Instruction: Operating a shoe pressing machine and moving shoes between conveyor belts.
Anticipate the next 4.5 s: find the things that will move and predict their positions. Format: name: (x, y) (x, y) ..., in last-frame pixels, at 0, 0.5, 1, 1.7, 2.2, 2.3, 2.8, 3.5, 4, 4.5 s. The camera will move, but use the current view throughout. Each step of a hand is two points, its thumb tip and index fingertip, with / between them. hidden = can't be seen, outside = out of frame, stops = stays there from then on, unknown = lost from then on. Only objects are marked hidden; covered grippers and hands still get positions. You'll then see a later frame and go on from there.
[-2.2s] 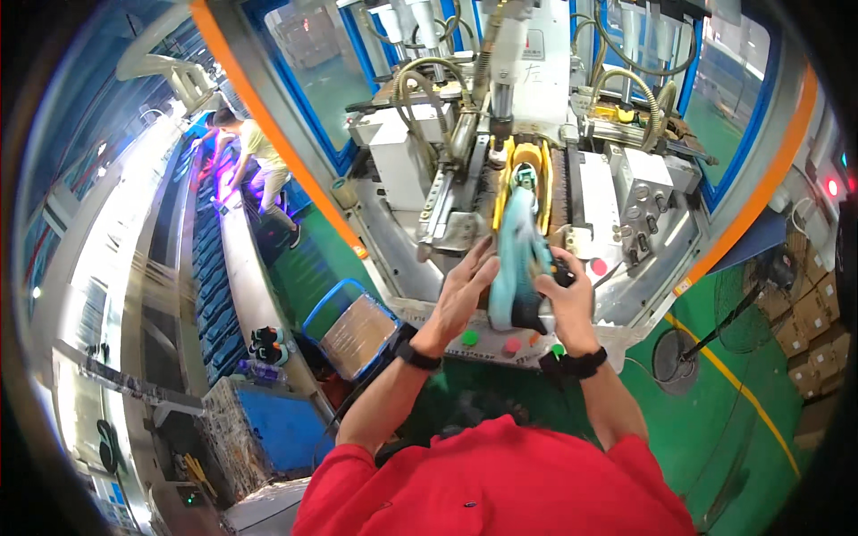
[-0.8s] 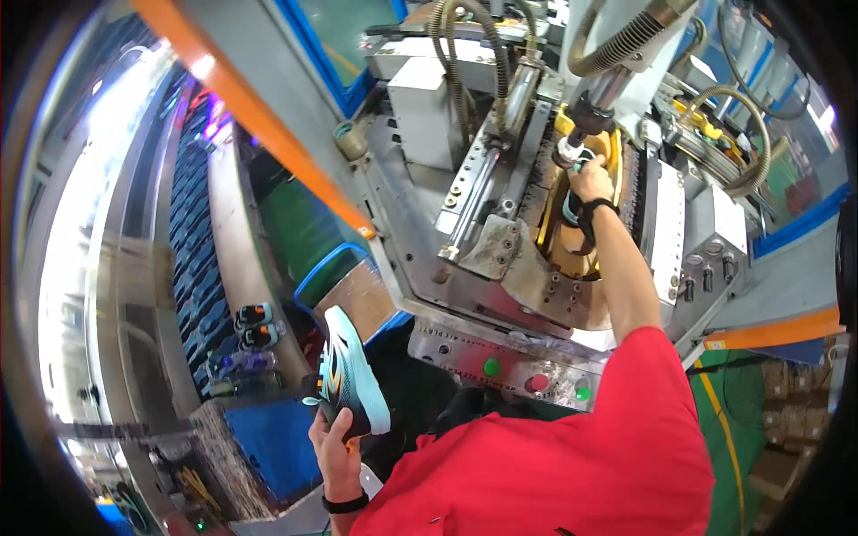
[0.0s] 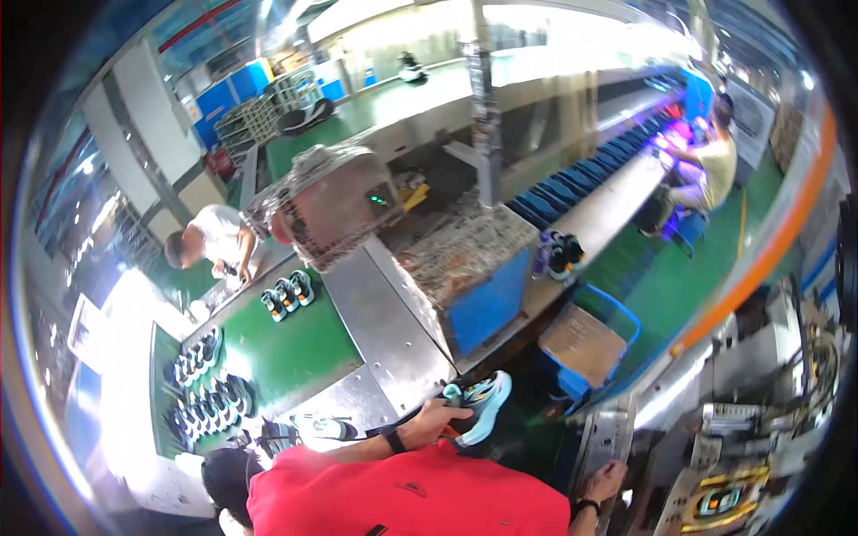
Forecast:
black and turquoise sneaker: (476, 407) (323, 360) (289, 357) stops
black and turquoise sneaker: (412, 70) (412, 70) (383, 83) (339, 106) (516, 305) (566, 351) outside hidden (713, 503) (736, 505)
black and turquoise sneaker: hidden hidden hidden hidden hidden hidden outside (723, 509) (723, 414) (670, 443)
left hand: (470, 412)/(471, 410) (327, 368)/(322, 370) (325, 357)/(300, 350) (365, 322)/(374, 319) (477, 267)/(539, 312) (545, 323)/(581, 357) (680, 535)/(684, 519) (706, 511)/(705, 508) (628, 405)/(636, 391) (584, 407)/(587, 400)
right hand: (608, 468)/(611, 465) (529, 175)/(527, 159) (292, 116)/(277, 110) (323, 94)/(329, 82) (550, 224)/(556, 206) (632, 323)/(652, 306) outside unknown

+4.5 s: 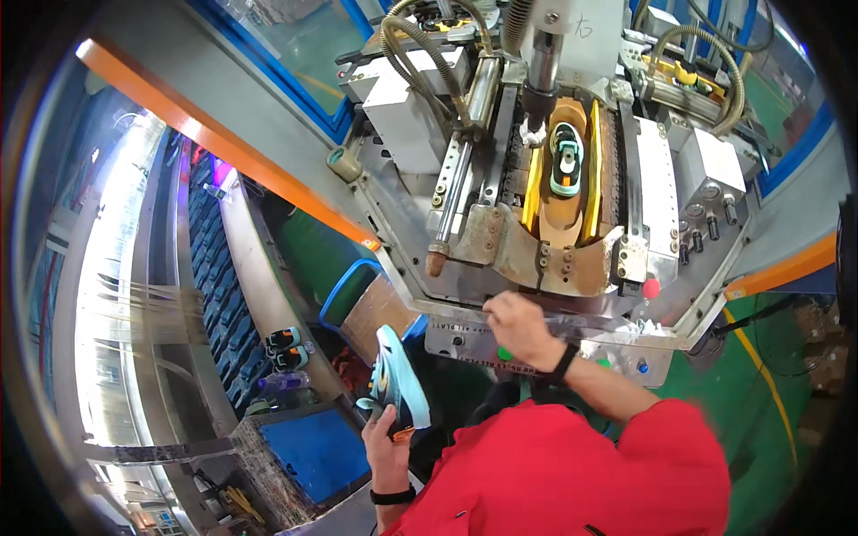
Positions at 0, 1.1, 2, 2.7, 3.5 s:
black and turquoise sneaker: (397, 385) outside outside outside hidden
black and turquoise sneaker: hidden (106, 393) (106, 393) (182, 504) (317, 353)
left hand: (390, 409)/(388, 398) (428, 480)/(431, 476) outside (381, 501)/(378, 497) (288, 441)/(272, 401)
right hand: (495, 311)/(494, 302) (483, 306)/(477, 298) outside outside (303, 459)/(286, 392)

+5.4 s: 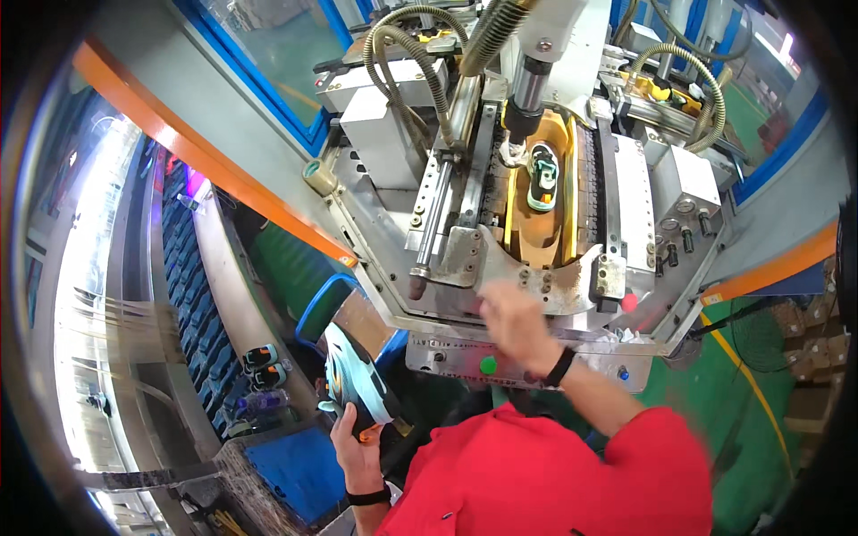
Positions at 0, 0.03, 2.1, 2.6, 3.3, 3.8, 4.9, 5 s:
black and turquoise sneaker: (354, 382) (359, 379) outside outside outside stops
left hand: (347, 406)/(351, 393) (349, 404)/(354, 392) (406, 532)/(413, 529) outside (465, 525)/(463, 520) (477, 496)/(476, 493) outside outside
right hand: (485, 303)/(487, 294) (480, 318)/(482, 308) (481, 68)/(478, 42) (230, 302)/(230, 286) (232, 424)/(233, 414) (233, 435)/(228, 423) (232, 431)/(226, 418) (237, 438)/(230, 426)

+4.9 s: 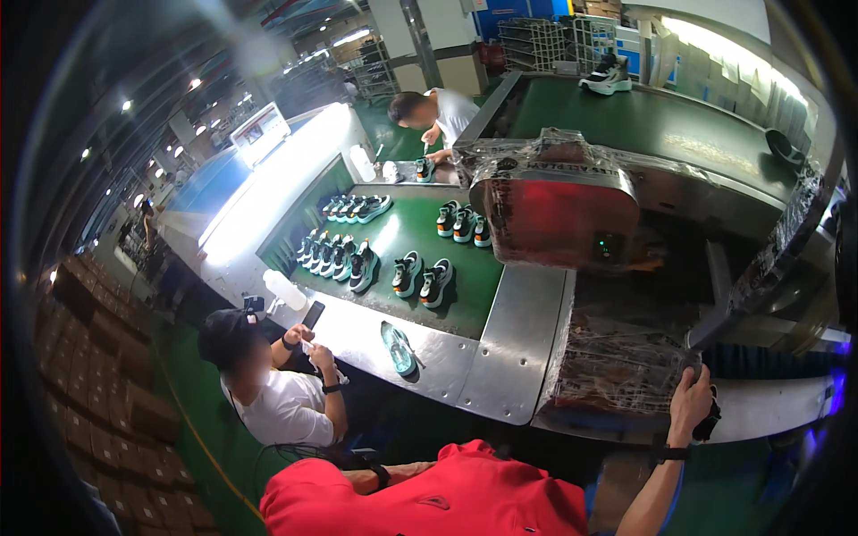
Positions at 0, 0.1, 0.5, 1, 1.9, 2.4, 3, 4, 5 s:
black and turquoise sneaker: (606, 76) (606, 76) (606, 76) (606, 76) (597, 86) (631, 114) (642, 371) (656, 445) outside
left hand: (363, 387)/(363, 384) (319, 353)/(317, 351) (424, 420)/(427, 419) (489, 73)/(475, 58) (563, 100)/(560, 72) (591, 122)/(589, 88) (606, 364)/(645, 330) (632, 417)/(664, 385) unknown
right hand: (692, 368)/(704, 365) (683, 363)/(695, 359) (689, 375)/(702, 372) (679, 375)/(695, 368) (673, 373)/(690, 374) (676, 367)/(692, 368) (638, 397)/(680, 364) (636, 460)/(670, 469) outside

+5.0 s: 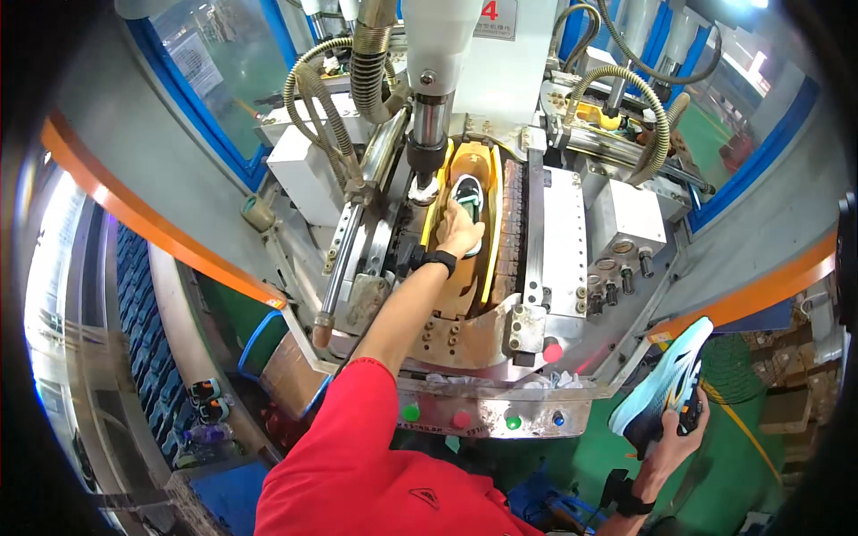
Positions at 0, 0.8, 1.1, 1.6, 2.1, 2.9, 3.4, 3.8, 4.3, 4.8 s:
black and turquoise sneaker: (665, 389) (470, 218) (457, 211) (456, 226) (456, 226) hidden hidden hidden hidden hidden
black and turquoise sneaker: (466, 212) (281, 394) (279, 434) (316, 462) (334, 516) outside outside outside stops
black and turquoise sneaker: hidden hidden hidden hidden hidden hidden hidden hidden outside (513, 373)
left hand: (481, 225)/(450, 202) (289, 438)/(280, 404) (286, 466)/(278, 446) (320, 488)/(309, 469) (347, 516)/(344, 511) outside outside outside outside/(209, 519) (467, 391)/(466, 347)
right hand: (671, 411)/(695, 386) (467, 201)/(480, 192) (447, 228)/(458, 197) (398, 403)/(394, 395) (401, 376)/(398, 369) unknown

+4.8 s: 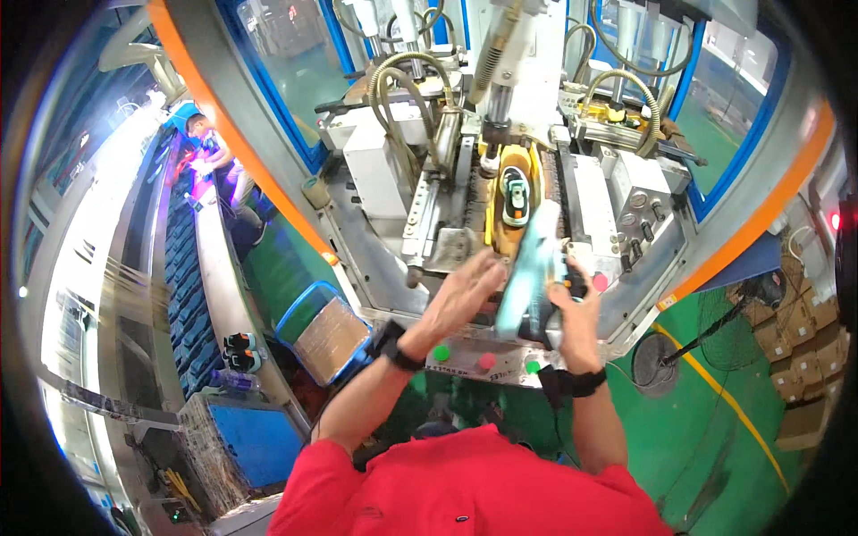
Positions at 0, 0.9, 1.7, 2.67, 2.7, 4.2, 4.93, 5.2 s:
black and turquoise sneaker: (539, 275) (560, 180) (469, 196) hidden hidden hidden hidden hidden
black and turquoise sneaker: (515, 196) (471, 209) (333, 386) outside outside hidden hidden hidden
black and turquoise sneaker: hidden hidden hidden (78, 426) (78, 426) (98, 460) (428, 280) (569, 256)
left hand: (504, 268)/(502, 254) (461, 236)/(464, 234) (351, 413)/(346, 406) outside outside outside/(232, 524) (408, 308)/(402, 281) (504, 228)/(489, 218)
right hand: (549, 287)/(564, 261) (557, 168)/(571, 161) (434, 308)/(427, 302) (142, 397)/(132, 393) (119, 412)/(108, 409) unknown

